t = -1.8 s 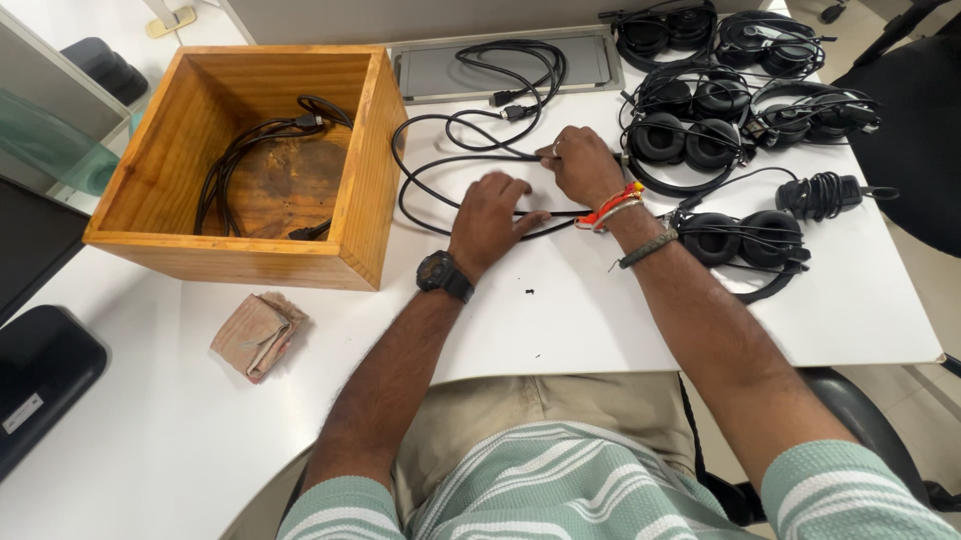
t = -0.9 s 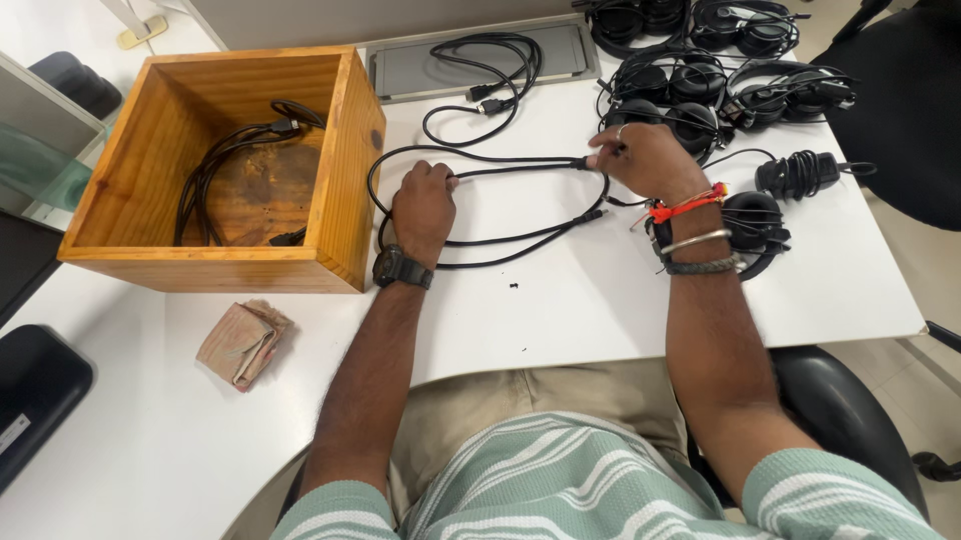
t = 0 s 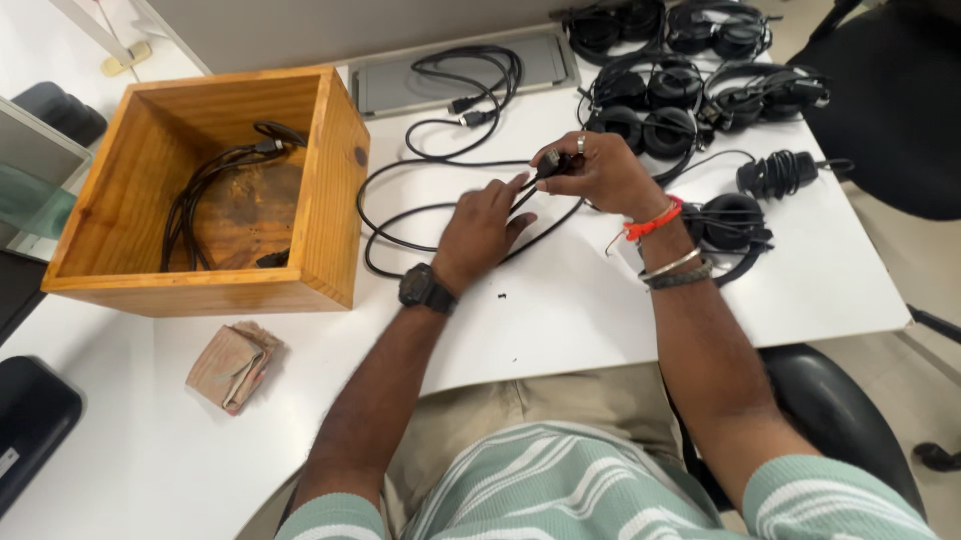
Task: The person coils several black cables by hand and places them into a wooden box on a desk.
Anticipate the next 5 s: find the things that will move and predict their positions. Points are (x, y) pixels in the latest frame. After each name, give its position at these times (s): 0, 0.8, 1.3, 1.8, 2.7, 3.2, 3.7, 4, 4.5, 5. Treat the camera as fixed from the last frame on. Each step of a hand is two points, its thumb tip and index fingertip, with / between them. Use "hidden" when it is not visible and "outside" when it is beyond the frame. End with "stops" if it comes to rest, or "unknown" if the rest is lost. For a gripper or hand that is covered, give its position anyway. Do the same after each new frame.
black HDMI cable: (443, 206) (500, 307) (500, 309) (499, 310) (519, 290) (525, 147) (522, 168) (543, 204) (562, 228) (525, 278)
left hand: (534, 220)/(524, 176) (517, 179)/(527, 175) (515, 184)/(521, 179) (528, 192)/(528, 185) (519, 210)/(513, 190) (497, 191)/(483, 196) (507, 187)/(522, 205) (543, 223)/(543, 231) (553, 253)/(540, 253) (502, 199)/(461, 161)
right hand: (538, 188)/(536, 162) (534, 141)/(519, 111) (520, 152)/(511, 160) (529, 157)/(523, 153) (564, 114)/(556, 125) (634, 89)/(622, 101) (554, 124)/(545, 116) (538, 145)/(537, 104) (622, 87)/(583, 91) (558, 114)/(537, 137)

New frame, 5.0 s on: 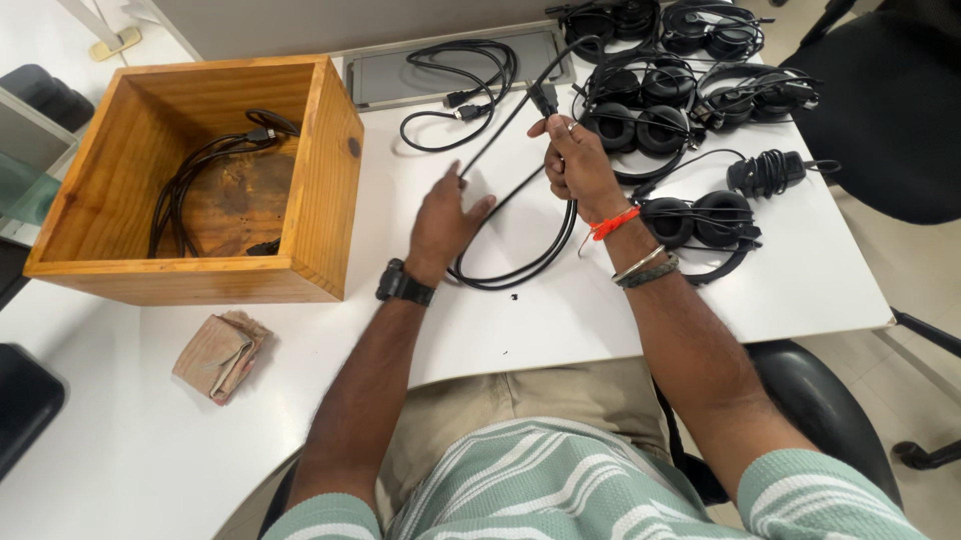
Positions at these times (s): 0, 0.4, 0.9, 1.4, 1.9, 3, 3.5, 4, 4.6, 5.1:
black HDMI cable: (518, 276) (522, 311) (481, 271) (441, 237) (452, 237) (464, 218) (515, 177) (552, 212) (561, 207) (543, 242)
left hand: (498, 197)/(458, 159) (501, 243)/(489, 227) (406, 143)/(423, 157) (306, 150)/(341, 159) (372, 153)/(389, 161) (418, 176)/(425, 171) (508, 190)/(496, 199) (541, 237)/(526, 253) (560, 227)/(547, 235) (534, 272)/(512, 275)
right hand: (556, 114)/(534, 137) (555, 122)/(532, 149) (550, 122)/(540, 129) (521, 150)/(530, 147) (497, 171)/(531, 202) (519, 180)/(508, 158) (528, 181)/(510, 152) (660, 81)/(633, 110) (594, 98)/(595, 134) (632, 88)/(618, 123)

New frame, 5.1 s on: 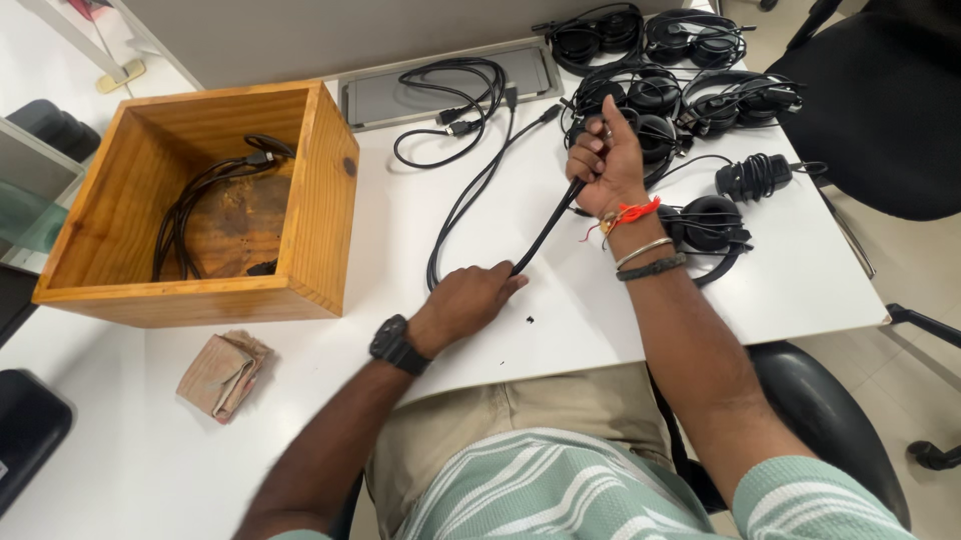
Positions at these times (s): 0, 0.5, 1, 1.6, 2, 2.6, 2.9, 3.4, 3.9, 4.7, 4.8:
black HDMI cable: (533, 251) (508, 286) (508, 290) (517, 326) (518, 326) (535, 316) (536, 300) (541, 301) (544, 300) (507, 297) (506, 296)
left hand: (524, 281)/(503, 285) (503, 236)/(484, 217) (493, 174)/(486, 172) (517, 197)/(524, 192) (516, 192)/(525, 207) (496, 147)/(515, 155) (501, 148)/(505, 141) (475, 146)/(493, 138) (495, 157)/(492, 154) (467, 151)/(508, 168) (469, 150)/(510, 167)
right hand: (614, 96)/(601, 131) (579, 108)/(573, 142) (567, 113)/(563, 146) (546, 139)/(551, 155) (534, 145)/(556, 158) (511, 155)/(523, 168) (490, 186)/(501, 189) (491, 168)/(498, 173) (484, 191)/(490, 179) (489, 193)/(504, 129) (485, 193)/(498, 128)

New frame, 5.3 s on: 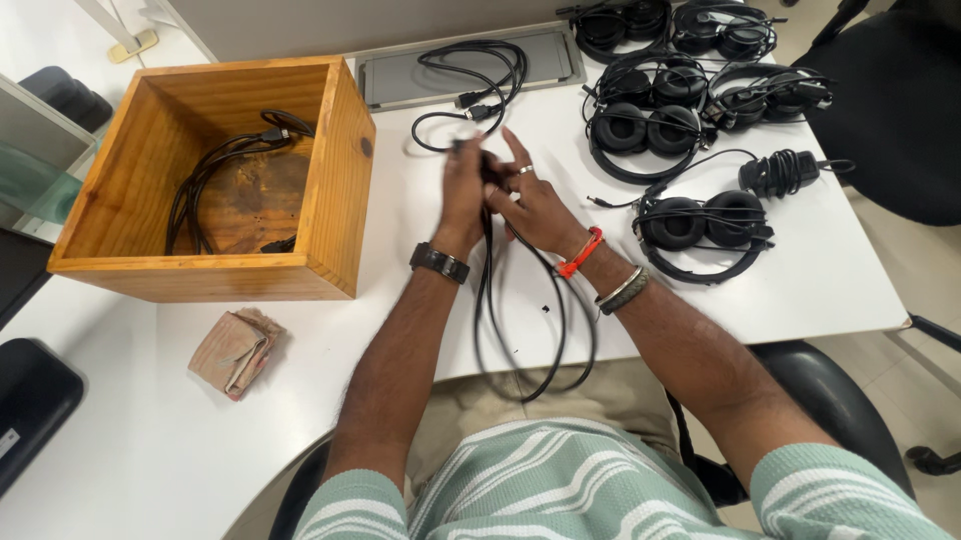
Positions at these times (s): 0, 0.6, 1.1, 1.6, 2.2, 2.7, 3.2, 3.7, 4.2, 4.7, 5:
black HDMI cable: (518, 278) (473, 227) (479, 217) (488, 223) (494, 222) (494, 223) (495, 224) (485, 214) (466, 213) stops
left hand: (475, 135)/(485, 148) (371, 137)/(388, 147) (382, 136)/(400, 143) (459, 154)/(470, 168) (470, 156)/(481, 173) (472, 159)/(482, 174) (473, 159)/(482, 175) (444, 151)/(458, 169) (422, 141)/(441, 157) (429, 141)/(449, 156) (432, 144)/(451, 158)
right hand: (495, 196)/(514, 134) (471, 248)/(458, 250) (470, 222)/(469, 243) (564, 144)/(547, 136) (701, 119)/(658, 118) (709, 121)/(664, 122) (707, 112)/(647, 107) (533, 168)/(517, 126) (497, 202)/(490, 170) (638, 112)/(608, 114) (585, 130)/(602, 124)

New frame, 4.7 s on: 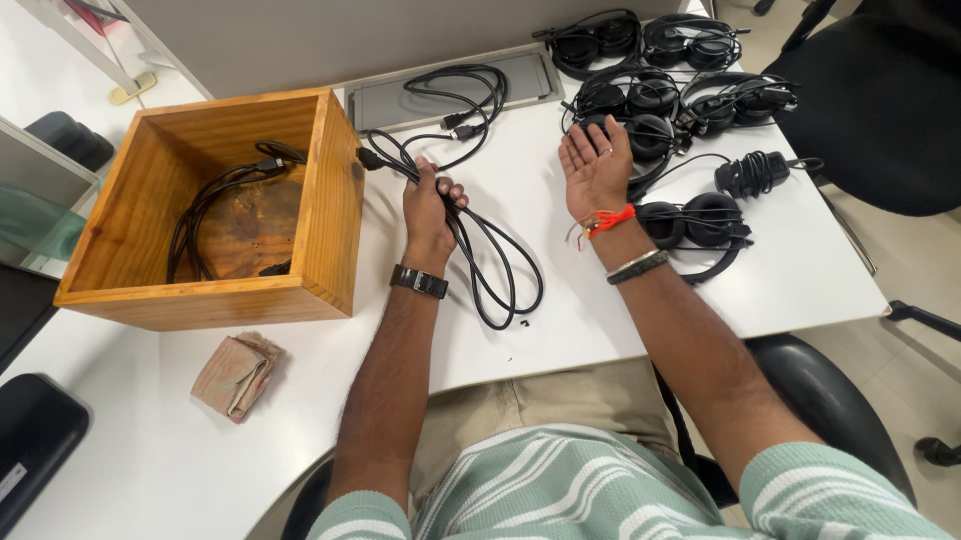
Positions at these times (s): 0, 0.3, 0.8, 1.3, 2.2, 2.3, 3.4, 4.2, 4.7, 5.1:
black HDMI cable: (456, 224) (461, 227) (460, 228) (462, 228) (460, 219) (458, 214) (496, 164) (479, 126) (455, 152) (376, 138)
left hand: (418, 159)/(438, 172) (421, 161)/(440, 174) (420, 163)/(438, 177) (424, 166)/(443, 178) (404, 139)/(418, 159) (394, 140)/(408, 160) (477, 185)/(458, 206) (439, 163)/(453, 178) (424, 187)/(447, 196) (397, 174)/(415, 187)
right hand: (614, 122)/(588, 125) (565, 141)/(583, 135) (572, 148)/(597, 144) (579, 146)/(576, 147) (463, 249)/(441, 239) (464, 238)/(441, 231) (530, 177)/(525, 182) (530, 142)/(515, 157) (488, 195)/(482, 185) (488, 179)/(497, 159)

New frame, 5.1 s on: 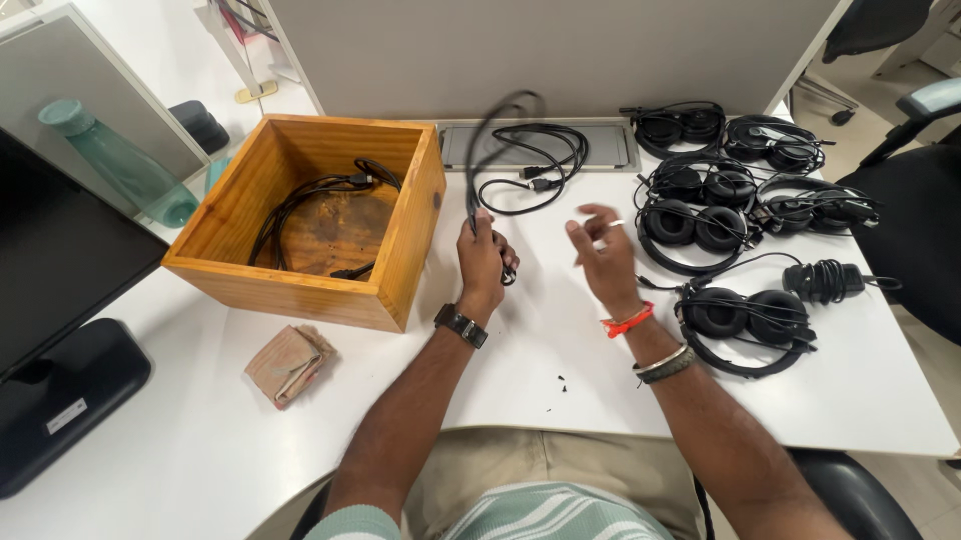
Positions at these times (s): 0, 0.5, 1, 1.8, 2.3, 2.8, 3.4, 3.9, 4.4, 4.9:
black HDMI cable: (471, 172) (579, 213) (564, 211) (521, 185) (507, 178) (412, 113) (232, 156) (251, 182) (264, 177) (317, 136)
left hand: (483, 208)/(496, 221) (541, 238)/(539, 255) (524, 225)/(530, 244) (484, 188)/(493, 209) (465, 186)/(481, 203) (355, 144)/(384, 171) (237, 211)/(219, 216) (254, 239)/(250, 238) (259, 215)/(259, 220) (309, 165)/(288, 175)
right hand: (568, 226)/(577, 209) (604, 225)/(618, 209) (579, 246)/(577, 205) (563, 235)/(549, 221) (533, 222)/(538, 238) (468, 134)/(463, 163) (268, 137)/(294, 153) (284, 162)/(288, 165) (285, 180)/(270, 150) (471, 152)/(486, 112)

